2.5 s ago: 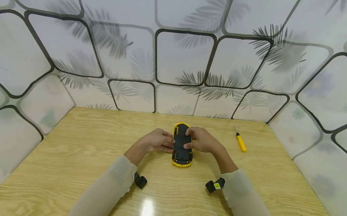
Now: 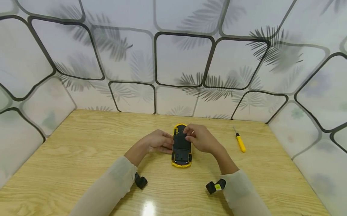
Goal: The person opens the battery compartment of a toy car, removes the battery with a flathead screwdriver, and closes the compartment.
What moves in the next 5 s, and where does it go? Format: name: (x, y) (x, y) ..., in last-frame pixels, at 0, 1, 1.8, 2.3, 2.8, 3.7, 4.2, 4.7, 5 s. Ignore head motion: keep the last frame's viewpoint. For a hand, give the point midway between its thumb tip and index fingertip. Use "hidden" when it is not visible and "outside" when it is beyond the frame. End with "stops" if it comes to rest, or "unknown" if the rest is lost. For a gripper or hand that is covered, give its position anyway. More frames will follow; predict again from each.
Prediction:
black battery cover: (183, 142) (193, 135) (200, 129) (200, 130) (201, 131) stops
right hand: (185, 136) (197, 129) (204, 122) (203, 124) (204, 125) (204, 126) (211, 121) (228, 123) (236, 128)

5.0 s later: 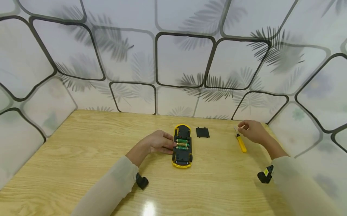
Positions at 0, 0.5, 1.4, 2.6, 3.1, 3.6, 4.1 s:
yellow-handled screwdriver: (240, 141) (240, 140) (240, 137) (230, 132) (226, 132) (219, 135) (209, 137)
right hand: (237, 129) (237, 136) (237, 137) (229, 131) (224, 133) (219, 135) (211, 137)

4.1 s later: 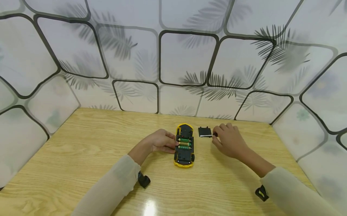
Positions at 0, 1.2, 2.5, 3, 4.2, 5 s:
yellow-handled screwdriver: (212, 136) (199, 138) (198, 137) (201, 137) (203, 138) (198, 139)
right hand: (213, 136) (202, 137) (200, 134) (201, 138) stops

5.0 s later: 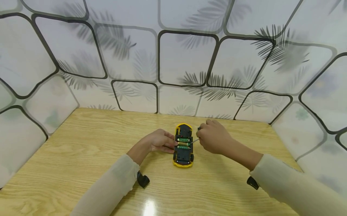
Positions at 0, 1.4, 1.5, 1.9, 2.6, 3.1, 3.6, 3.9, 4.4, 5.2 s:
yellow-handled screwdriver: (197, 140) (201, 140) (202, 140) (205, 141) (206, 142) (206, 142) (196, 144) (193, 143) (194, 143) (201, 145)

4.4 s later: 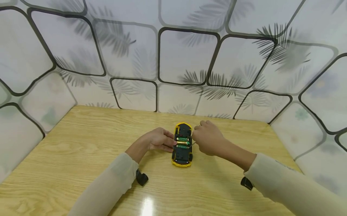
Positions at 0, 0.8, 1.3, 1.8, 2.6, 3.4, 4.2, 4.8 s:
yellow-handled screwdriver: (194, 143) (200, 144) (202, 145) (204, 146) (202, 147) (209, 137) (221, 138) (221, 141)
right hand: (198, 143) (199, 145) (200, 146) (200, 147) (198, 148) (206, 138) (215, 133) (217, 136)

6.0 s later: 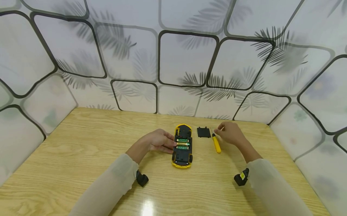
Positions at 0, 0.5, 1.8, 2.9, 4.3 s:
right hand: (216, 131) (207, 128) (187, 137) (187, 136) (183, 141)

